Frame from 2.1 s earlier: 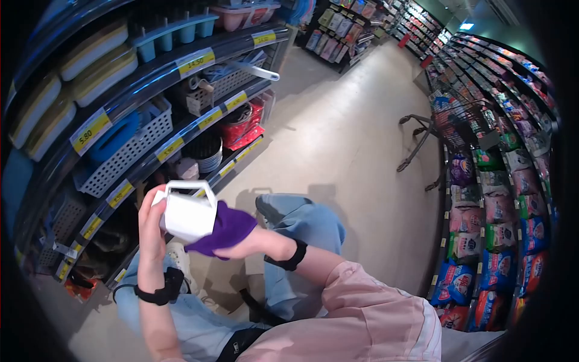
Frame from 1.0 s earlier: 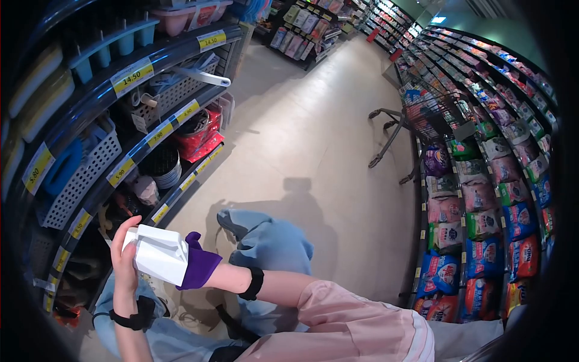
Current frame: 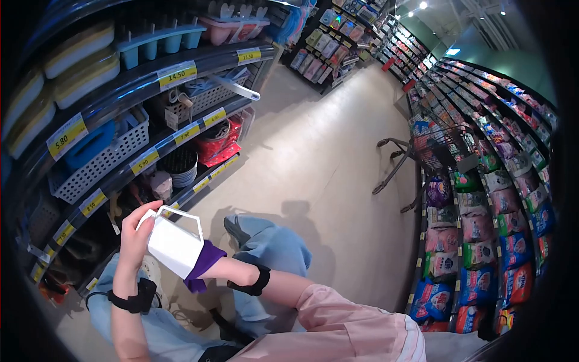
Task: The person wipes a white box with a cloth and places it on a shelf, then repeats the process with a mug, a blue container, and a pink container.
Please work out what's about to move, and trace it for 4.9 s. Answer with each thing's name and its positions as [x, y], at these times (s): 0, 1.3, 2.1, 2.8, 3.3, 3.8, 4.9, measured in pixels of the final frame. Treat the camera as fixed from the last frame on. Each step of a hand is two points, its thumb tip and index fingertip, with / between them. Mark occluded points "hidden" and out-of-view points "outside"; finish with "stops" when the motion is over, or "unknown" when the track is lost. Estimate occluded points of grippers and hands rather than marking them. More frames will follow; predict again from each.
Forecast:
white angular mug with handle: [175, 244] [179, 252] [178, 235] [175, 230] [172, 234] [156, 219] [154, 217]
purple cloth: [204, 264] [202, 280] [207, 275] [202, 273] [206, 265] [199, 229] [203, 228]
left hand: [152, 221]/[159, 204] [161, 225]/[166, 221] [164, 230]/[163, 205] [145, 210]/[157, 201] [151, 218]/[155, 208] [137, 214]/[129, 198] [141, 223]/[128, 197]
right hand: [181, 269]/[173, 261] [180, 271]/[167, 257] [185, 241]/[172, 228] [185, 234]/[175, 223] [183, 238]/[173, 227] [182, 231]/[180, 223] [191, 217]/[187, 203]

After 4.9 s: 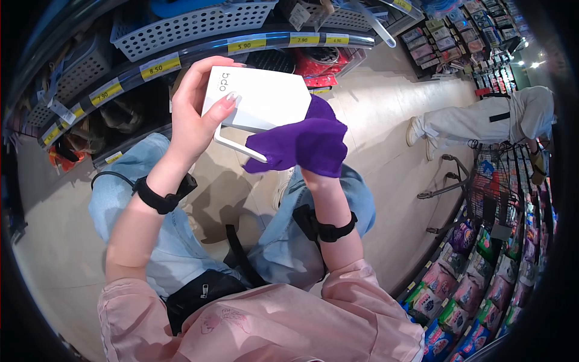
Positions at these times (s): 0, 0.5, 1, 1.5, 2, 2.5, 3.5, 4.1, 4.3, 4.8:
white angular mug with handle: [258, 101] [274, 114] [276, 105] [275, 104] [271, 105] [269, 106] [265, 101] [276, 109] [280, 117] [278, 123]
purple cloth: [306, 142] [315, 134] [312, 134] [305, 136] [303, 141] [300, 141] [302, 135] [311, 140] [317, 151] [302, 159]
left hand: [236, 100]/[231, 63] [257, 148]/[273, 101] [260, 126]/[248, 66] [255, 118]/[256, 85] [257, 117]/[260, 79] [247, 125]/[255, 74] [240, 93]/[225, 59] [264, 132]/[277, 95] [264, 142]/[284, 111] [260, 142]/[282, 122]
right hand: [301, 122]/[299, 105] [328, 113]/[314, 101] [315, 123]/[315, 111] [296, 125]/[302, 108] [292, 127]/[296, 109] [287, 126]/[291, 108] [288, 131]/[298, 102] [310, 127]/[307, 115] [298, 126]/[295, 116] [285, 124]/[285, 113]

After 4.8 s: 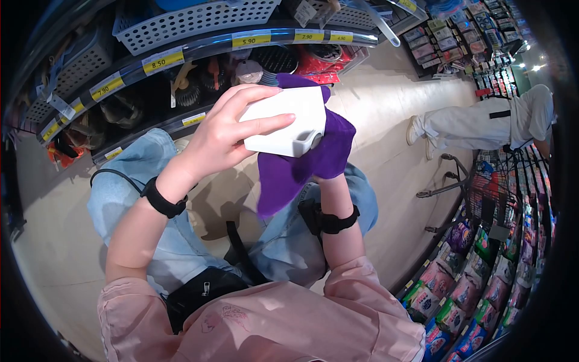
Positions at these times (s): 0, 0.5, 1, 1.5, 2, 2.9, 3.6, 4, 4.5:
white angular mug with handle: [286, 119] [283, 111] [279, 108] [274, 108] [289, 100] [290, 102] [282, 102] stops
purple cloth: [309, 157] [324, 132] [315, 127] [317, 135] [326, 127] [319, 138] [310, 139] [314, 135] [325, 123]
left hand: [266, 138]/[290, 119] [270, 138]/[291, 114] [266, 134]/[275, 83] [283, 149]/[240, 49] [258, 127]/[260, 59] [272, 139]/[269, 81] [261, 115]/[263, 72] [274, 135]/[276, 73] [278, 142]/[274, 71]
right hand: [293, 121]/[292, 109] [322, 121]/[309, 106] [308, 118]/[300, 104] [306, 119]/[302, 112] [335, 117]/[319, 102] [283, 125]/[312, 95] [286, 125]/[304, 96] [298, 118]/[307, 97] [324, 113]/[317, 103]

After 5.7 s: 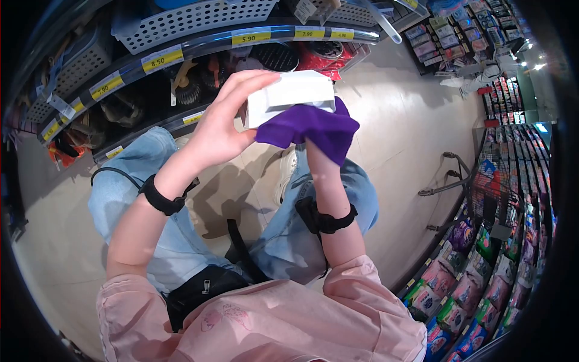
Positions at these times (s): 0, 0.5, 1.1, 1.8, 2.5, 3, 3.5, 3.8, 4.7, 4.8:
white angular mug with handle: [290, 97] [276, 94] [285, 109] [282, 103] [284, 101] [281, 112] [286, 103] [285, 99] [273, 95] [276, 99]
purple cloth: [313, 127] [313, 135] [335, 138] [324, 131] [321, 121] [328, 119] [321, 128] [319, 131] [306, 138] [307, 138]
left hand: [264, 125]/[277, 70] [263, 121]/[256, 55] [266, 131]/[273, 79] [266, 134]/[249, 53] [268, 133]/[277, 68] [276, 145]/[276, 75] [267, 140]/[269, 78] [270, 124]/[263, 64] [269, 122]/[246, 50] [270, 132]/[248, 56]
right hand: [295, 114]/[309, 96] [300, 116]/[309, 90] [326, 122]/[308, 101] [318, 121]/[307, 105] [319, 104]/[310, 93] [334, 102]/[317, 93] [308, 112]/[310, 95] [314, 119]/[312, 103] [285, 124]/[297, 95] [286, 124]/[297, 101]

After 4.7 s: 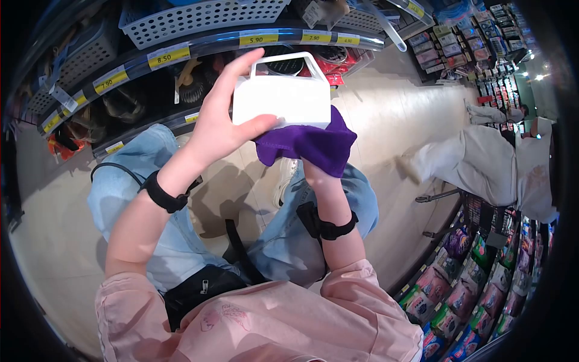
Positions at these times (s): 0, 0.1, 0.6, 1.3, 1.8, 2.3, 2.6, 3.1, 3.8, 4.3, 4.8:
white angular mug with handle: [282, 99] [286, 103] [291, 90] [292, 105] [286, 97] [285, 103] [286, 106] [282, 89] [300, 98] [293, 109] [297, 116]
purple cloth: [313, 142] [314, 142] [319, 137] [324, 130] [310, 131] [307, 137] [315, 131] [314, 135] [310, 135] [330, 130] [335, 131]
left hand: [278, 125]/[257, 52] [278, 135]/[260, 58] [281, 125]/[254, 47] [282, 143]/[266, 81] [275, 126]/[251, 77] [283, 151]/[265, 73] [280, 155]/[267, 84] [252, 85]/[243, 66] [274, 111]/[271, 78] [262, 105]/[270, 86] [277, 132]/[279, 97]
right hand: [293, 127]/[305, 99] [293, 127]/[304, 105] [313, 122]/[316, 103] [311, 117]/[316, 104] [284, 119]/[305, 96] [277, 129]/[283, 112] [312, 114]/[300, 103] [295, 123]/[308, 100] [283, 127]/[308, 100] [342, 112]/[326, 102] [341, 117]/[331, 108]

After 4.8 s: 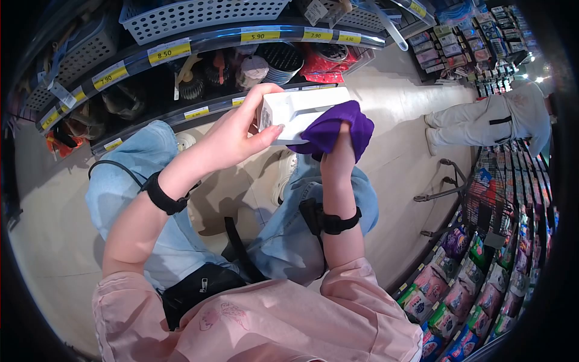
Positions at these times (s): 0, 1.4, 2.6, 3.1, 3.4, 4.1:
white angular mug with handle: [299, 113] [295, 96] [295, 92] [294, 93] [300, 98] [302, 107]
purple cloth: [337, 129] [329, 131] [326, 125] [312, 133] [324, 131] [330, 129]
left hand: [279, 130]/[281, 94] [286, 116]/[262, 62] [272, 99]/[261, 54] [280, 125]/[263, 61] [288, 154]/[279, 69] [268, 144]/[302, 103]
right hand: [343, 115]/[333, 106] [336, 114]/[324, 101] [342, 108]/[325, 96] [287, 115]/[314, 91] [298, 119]/[319, 99] [299, 119]/[321, 98]

